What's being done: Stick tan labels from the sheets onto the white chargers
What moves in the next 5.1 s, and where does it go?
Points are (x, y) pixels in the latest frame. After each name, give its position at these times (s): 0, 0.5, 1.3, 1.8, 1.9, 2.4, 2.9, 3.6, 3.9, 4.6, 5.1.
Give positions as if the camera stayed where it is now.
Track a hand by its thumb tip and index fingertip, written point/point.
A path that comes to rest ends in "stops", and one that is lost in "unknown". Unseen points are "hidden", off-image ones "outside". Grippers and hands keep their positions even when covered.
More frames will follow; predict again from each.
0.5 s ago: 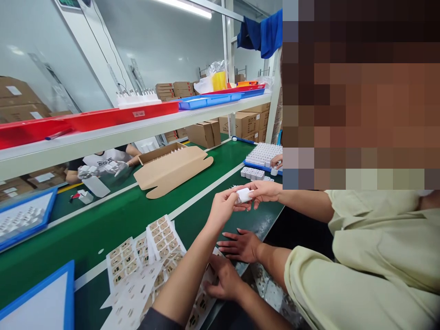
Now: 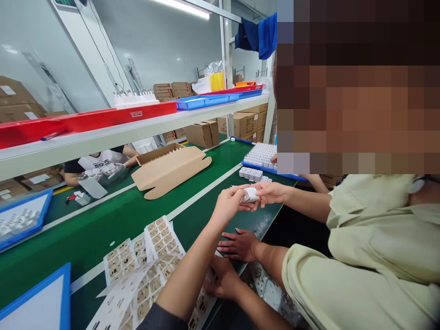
white charger: (250, 194) (262, 194) hidden hidden hidden hidden hidden hidden hidden hidden hidden
white charger: hidden hidden (219, 238) (216, 239) (220, 237) (250, 195) (243, 197) stops
sheet of tan labels: (198, 299) (198, 299) (198, 299) (198, 299) (198, 299) (198, 299) (198, 299) (187, 306) (179, 307) (160, 318) (158, 310)
left hand: (246, 192)/(252, 186) (241, 195)/(244, 187) (165, 304)/(166, 292) (168, 316)/(169, 299) (168, 317)/(169, 300) (170, 318)/(171, 300) (157, 316)/(163, 297) outside outside outside outside

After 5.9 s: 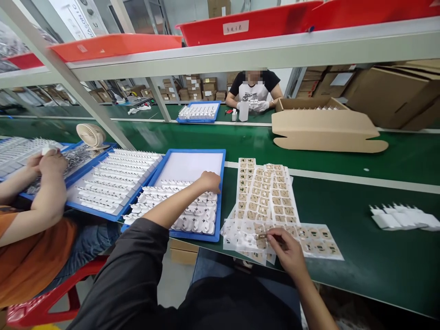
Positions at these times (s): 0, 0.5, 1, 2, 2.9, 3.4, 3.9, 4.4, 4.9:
white charger: hidden (228, 212) (246, 232) (254, 235) stops
left hand: (220, 194)/(218, 189) (224, 206)/(228, 200) (242, 237)/(246, 223) (256, 245)/(252, 225) (256, 248)/(255, 227) (256, 248)/(255, 227) (256, 248)/(255, 227) (255, 246)/(257, 228) (256, 246)/(251, 226)
right hand: (270, 236)/(268, 236) (269, 235)/(267, 234) (274, 238)/(273, 238) (268, 230)/(270, 227) (267, 231)/(270, 223) (267, 232)/(269, 222) (266, 231)/(269, 222) (264, 231)/(266, 221) (261, 233)/(260, 224)

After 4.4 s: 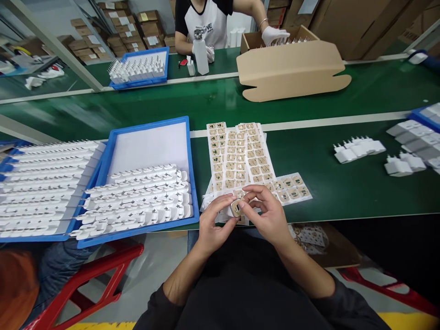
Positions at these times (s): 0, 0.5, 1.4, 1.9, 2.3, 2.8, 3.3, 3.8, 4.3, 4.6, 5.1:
white charger: (236, 208) (234, 209) (236, 210) (240, 217) (242, 219) (239, 215) (241, 218) (243, 217) (240, 211) (239, 201) (250, 204)
tan label: (237, 208) (235, 209) (237, 209) (241, 218) (243, 222) (240, 214) (241, 219) (244, 217) (244, 214) (268, 248) hidden
left hand: (235, 216)/(233, 200) (236, 217)/(227, 200) (239, 217)/(226, 205) (242, 220)/(235, 222) (245, 221)/(238, 231) (243, 220)/(228, 217) (244, 219)/(236, 222) (247, 223)/(234, 218) (243, 218)/(228, 207) (243, 208)/(227, 194) (251, 212)/(238, 193)
right hand: (241, 202)/(243, 190) (238, 204)/(236, 194) (242, 212)/(238, 198) (243, 209)/(240, 206) (244, 211)/(242, 211) (242, 219)/(238, 202) (242, 210)/(242, 208) (252, 209)/(247, 200) (251, 222)/(246, 224) (264, 239)/(266, 239) (293, 225)/(291, 226)

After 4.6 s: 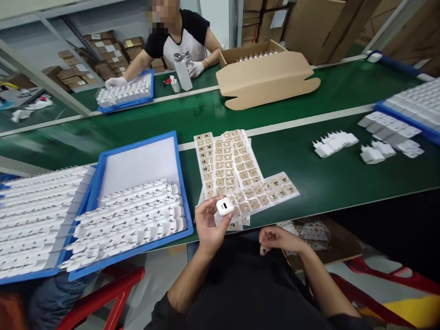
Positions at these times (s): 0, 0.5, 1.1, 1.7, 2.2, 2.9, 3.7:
white charger: (224, 207) (236, 209) (256, 214) (367, 163) (359, 162) stops
left hand: (230, 213)/(213, 202) (240, 216)/(225, 200) (249, 219)/(252, 204) (245, 213)/(244, 195) (229, 208)/(230, 192) (224, 214)/(225, 202) (227, 220)/(228, 208)
right hand: (259, 242)/(261, 242) (288, 223)/(287, 224) (252, 229)/(252, 193) (362, 165)/(370, 164) (317, 172)/(320, 163) (233, 216)/(226, 208) (231, 216)/(228, 213)

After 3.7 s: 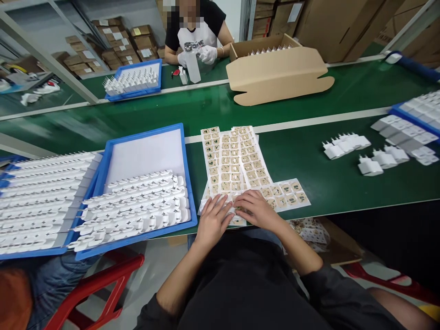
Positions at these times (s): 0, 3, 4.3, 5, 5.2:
white charger: hidden hidden (71, 265) (137, 232) (207, 221)
sheet of tan labels: (265, 199) hidden (262, 190) stops
left hand: (232, 214)/(233, 203) (23, 275)/outside (102, 260)/(71, 238) (155, 238)/(129, 223) (220, 230)/(203, 214)

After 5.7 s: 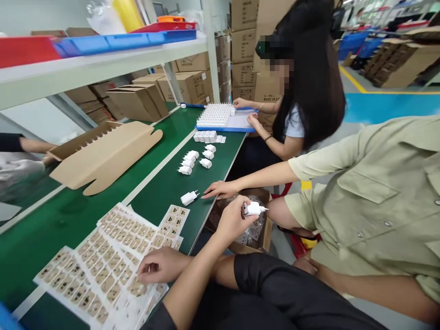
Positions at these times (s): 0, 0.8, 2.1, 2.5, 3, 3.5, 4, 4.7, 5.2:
white charger: (188, 197) (188, 197) (188, 197) (188, 197) (188, 197) (164, 199) (121, 307) (112, 326) (109, 323)
white charger: (253, 209) (264, 204) hidden hidden hidden hidden hidden hidden hidden
tan label: (137, 288) (137, 290) (138, 272) (165, 232) (186, 217) (194, 209) (153, 283) outside outside
sheet of tan labels: (159, 243) (159, 243) hidden (136, 270) (110, 286) stops
left hand: (255, 217)/(250, 206) (271, 211)/(261, 199) unknown
right hand: (139, 280)/(140, 283) (137, 286)/(139, 280) (137, 271)/(145, 266) (164, 227)/(166, 226) (187, 210)/(189, 211) (193, 201)/(196, 201) (152, 272)/(156, 272) (106, 316)/(113, 316) (111, 315)/(114, 312)

